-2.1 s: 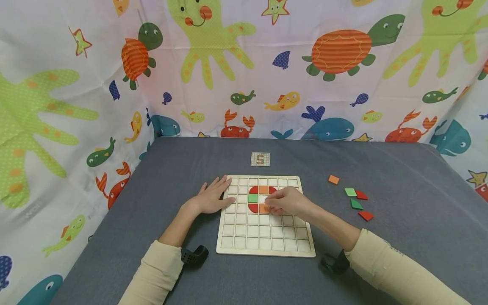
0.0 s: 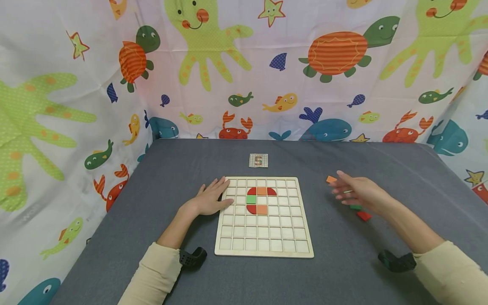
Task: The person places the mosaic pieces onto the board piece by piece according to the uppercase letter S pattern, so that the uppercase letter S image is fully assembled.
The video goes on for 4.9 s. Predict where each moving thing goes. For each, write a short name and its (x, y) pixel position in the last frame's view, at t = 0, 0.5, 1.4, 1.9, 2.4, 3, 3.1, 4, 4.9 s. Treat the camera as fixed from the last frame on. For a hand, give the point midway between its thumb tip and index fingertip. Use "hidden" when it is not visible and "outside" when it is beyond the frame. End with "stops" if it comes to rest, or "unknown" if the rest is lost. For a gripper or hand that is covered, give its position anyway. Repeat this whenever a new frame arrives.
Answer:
dark green quarter-circle tile: (355, 208) (355, 208) (355, 208) (353, 207) (353, 204) (350, 204) (350, 204) (343, 196) (320, 199)
right hand: (334, 180) (348, 184) (353, 195) (350, 203) (348, 206) (345, 205) (345, 205) (342, 196) (321, 199)

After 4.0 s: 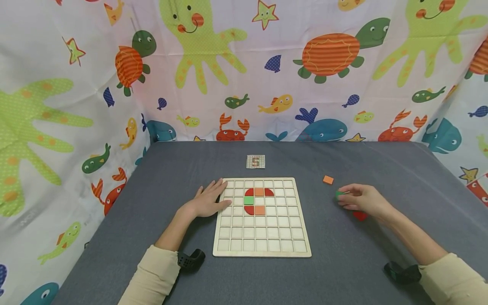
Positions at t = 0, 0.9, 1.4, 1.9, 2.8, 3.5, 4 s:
dark green quarter-circle tile: (339, 195) (317, 199) (302, 199) (290, 202) (278, 206) (276, 207) (271, 208)
right hand: (338, 195) (317, 199) (303, 198) (292, 201) (279, 204) (276, 205) (273, 206)

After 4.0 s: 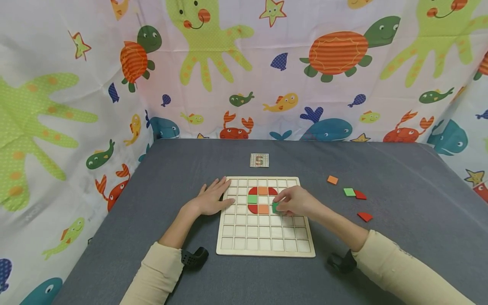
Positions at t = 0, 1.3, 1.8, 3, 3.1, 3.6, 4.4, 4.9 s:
right hand: (277, 206) (274, 207) (277, 201) (318, 176) (321, 173) (334, 170) (338, 183) (343, 188)

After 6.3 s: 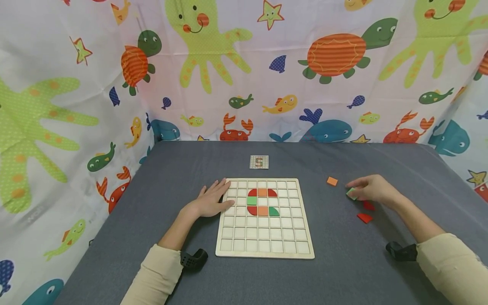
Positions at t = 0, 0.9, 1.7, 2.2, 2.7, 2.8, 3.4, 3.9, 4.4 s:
light green square tile: (352, 193) (333, 196) (320, 207) (314, 208) (306, 209) (304, 211) (291, 216) (283, 219) (278, 221)
right hand: (347, 191) (331, 192) (319, 203) (314, 205) (306, 207) (304, 208) (292, 214) (285, 216) (279, 217)

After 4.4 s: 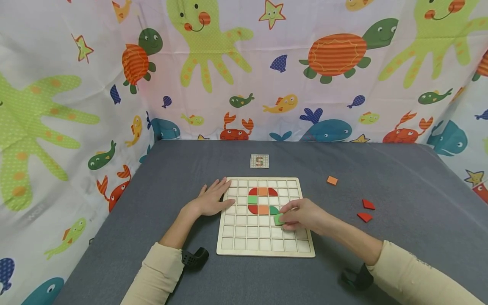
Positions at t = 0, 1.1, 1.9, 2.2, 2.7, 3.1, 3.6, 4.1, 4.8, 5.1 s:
right hand: (280, 216) (279, 216) (283, 208) (293, 199) (311, 187) (326, 184) (343, 182) (350, 187) (357, 198) (359, 200)

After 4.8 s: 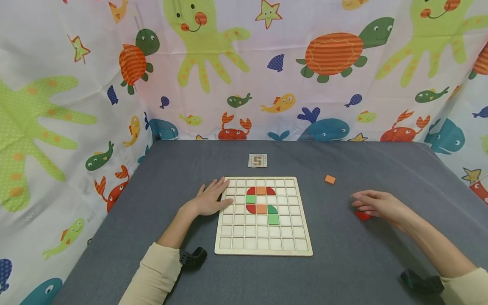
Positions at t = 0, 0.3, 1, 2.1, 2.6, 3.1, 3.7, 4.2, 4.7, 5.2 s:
red quarter-circle tile: (362, 216) (362, 216) (360, 217) (362, 217) (358, 214) (342, 218) (325, 220) (311, 220) (297, 223) (288, 227)
right hand: (354, 196) (357, 199) (355, 212) (355, 214) (353, 211) (338, 213) (323, 213) (310, 216) (297, 219) (287, 221)

